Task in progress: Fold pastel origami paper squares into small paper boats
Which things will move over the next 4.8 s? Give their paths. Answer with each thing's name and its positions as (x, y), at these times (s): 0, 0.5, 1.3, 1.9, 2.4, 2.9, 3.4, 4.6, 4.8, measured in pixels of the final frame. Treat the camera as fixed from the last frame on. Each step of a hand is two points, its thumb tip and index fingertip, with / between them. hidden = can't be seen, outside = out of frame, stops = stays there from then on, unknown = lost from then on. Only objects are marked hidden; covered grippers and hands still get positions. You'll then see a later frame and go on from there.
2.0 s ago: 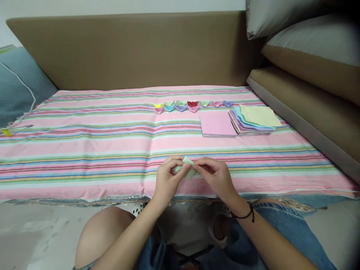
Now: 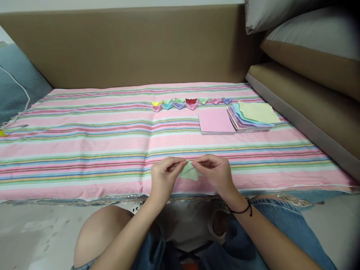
light green folded origami paper: (189, 170) (190, 171) (192, 169) (194, 168) (194, 167) (196, 170) (185, 152) (193, 158) (191, 155)
left hand: (186, 163)/(186, 163) (187, 163)/(189, 161) (187, 161)/(188, 161) (189, 163)/(190, 164) (191, 164)/(186, 159) (190, 164)/(181, 160) (178, 155)/(166, 156) (190, 163)/(188, 159) (187, 161)/(184, 157)
right hand: (193, 163)/(194, 164) (194, 163)/(195, 164) (194, 161)/(193, 162) (196, 158)/(191, 161) (192, 162)/(192, 162) (196, 157)/(194, 161) (192, 155)/(188, 164) (192, 160)/(192, 166) (191, 159)/(191, 167)

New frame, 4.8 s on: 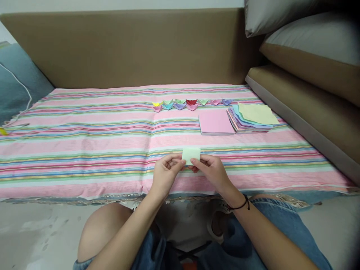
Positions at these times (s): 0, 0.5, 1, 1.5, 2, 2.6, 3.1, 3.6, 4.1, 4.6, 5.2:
light green folded origami paper: (191, 155) (186, 152) (185, 152) (190, 159) (191, 160) (189, 162) (191, 161) (192, 160) (190, 159) (188, 162) (189, 158)
left hand: (188, 161)/(184, 157) (184, 158)/(180, 154) (183, 158)/(180, 154) (195, 169)/(186, 158) (191, 162)/(190, 166) (191, 164)/(190, 167) (187, 164)/(188, 160) (188, 167)/(188, 160) (188, 169)/(189, 160) (185, 166)/(191, 165) (187, 166)/(185, 163)
right hand: (191, 159)/(191, 166) (192, 159)/(192, 166) (196, 154)/(191, 164) (192, 161)/(191, 163) (192, 161)/(192, 166) (192, 164)/(192, 168) (199, 161)/(192, 160) (203, 161)/(195, 157) (202, 163)/(195, 164) (198, 166)/(195, 167) (199, 164)/(197, 163)

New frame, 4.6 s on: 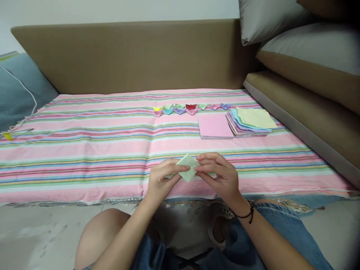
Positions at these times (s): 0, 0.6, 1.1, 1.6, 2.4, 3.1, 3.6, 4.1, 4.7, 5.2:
light green folded origami paper: (188, 167) (189, 163) (189, 159) (187, 163) (187, 163) (187, 163) (189, 165) (192, 167) (188, 163) (188, 163)
left hand: (184, 170)/(191, 170) (187, 171)/(185, 167) (187, 168)/(183, 164) (186, 167)/(183, 160) (188, 170)/(184, 160) (190, 170)/(185, 158) (192, 172)/(189, 162) (194, 176)/(192, 164) (191, 170)/(185, 158) (190, 170)/(191, 170)
right hand: (197, 170)/(194, 171) (198, 169)/(196, 167) (196, 166)/(195, 165) (198, 169)/(192, 165) (196, 169)/(190, 171) (195, 172)/(191, 166) (194, 167)/(199, 153) (194, 169)/(202, 152) (197, 169)/(191, 167) (194, 170)/(194, 168)

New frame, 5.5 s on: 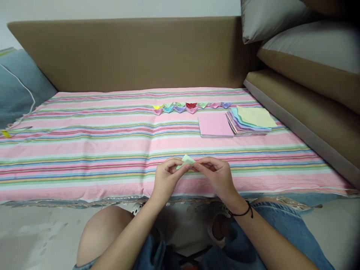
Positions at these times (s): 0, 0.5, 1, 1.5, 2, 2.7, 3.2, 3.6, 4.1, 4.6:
light green folded origami paper: (187, 161) (191, 159) (190, 160) (188, 166) (187, 168) (189, 171) (191, 166) (191, 163) (189, 160) (188, 159)
left hand: (190, 165)/(188, 166) (188, 164)/(185, 165) (187, 163)/(185, 154) (187, 164)/(187, 163) (187, 163)/(186, 164) (190, 166)/(189, 165) (188, 162)/(187, 162) stops
right hand: (195, 164)/(195, 164) (198, 161)/(199, 161) (197, 162)/(196, 163) (193, 167)/(193, 167) (192, 164)/(196, 158) (193, 165)/(195, 155) (192, 162)/(195, 174) (193, 161)/(197, 174) (190, 162)/(197, 176) (194, 161)/(198, 171)

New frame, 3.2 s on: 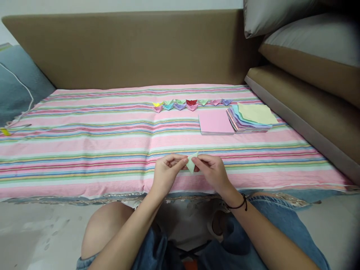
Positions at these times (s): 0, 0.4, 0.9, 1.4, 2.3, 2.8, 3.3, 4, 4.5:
light green folded origami paper: (191, 163) (191, 160) (189, 157) (189, 155) (191, 161) (192, 162) (193, 161) (192, 166) (193, 165)
left hand: (189, 159)/(187, 159) (189, 160)/(188, 159) (188, 159)/(186, 159) (191, 160)/(186, 161) (188, 161)/(189, 165) (189, 162)/(190, 165) (186, 161)/(188, 164) (188, 163)/(189, 167) (190, 164)/(189, 164)
right hand: (192, 158)/(196, 171) (194, 157)/(197, 171) (191, 159)/(197, 173) (195, 158)/(199, 168) (191, 163)/(190, 165) (193, 163)/(193, 166) (196, 161)/(195, 164) (192, 166)/(194, 167) (193, 165)/(195, 168)

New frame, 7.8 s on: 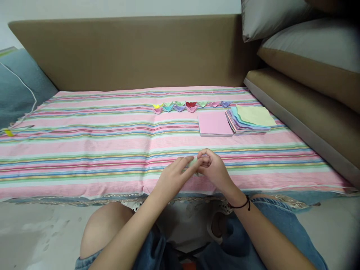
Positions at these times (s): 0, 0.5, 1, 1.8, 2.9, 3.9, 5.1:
light green folded origami paper: (197, 170) (188, 160) (191, 170) (194, 163) (193, 161) (192, 158) (189, 160)
left hand: (189, 170)/(203, 161) (191, 167)/(194, 157) (191, 171)/(191, 161) (190, 167)/(190, 165) (186, 164)/(188, 165) (192, 162)/(182, 158) (188, 160)/(187, 160)
right hand: (194, 166)/(200, 159) (191, 164)/(196, 159) (195, 168)/(187, 169) (198, 165)/(195, 164) (195, 165)/(197, 163) (194, 161)/(203, 149) (191, 162)/(191, 162)

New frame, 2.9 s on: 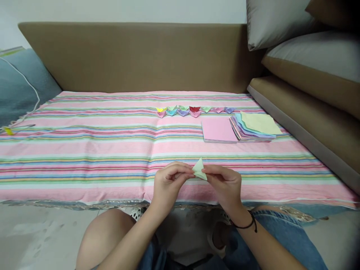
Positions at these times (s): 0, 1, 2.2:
left hand: (192, 172)/(195, 173) (198, 170)/(188, 165) (194, 167)/(192, 168)
right hand: (202, 173)/(204, 171) (200, 169)/(210, 156) (197, 170)/(196, 170)

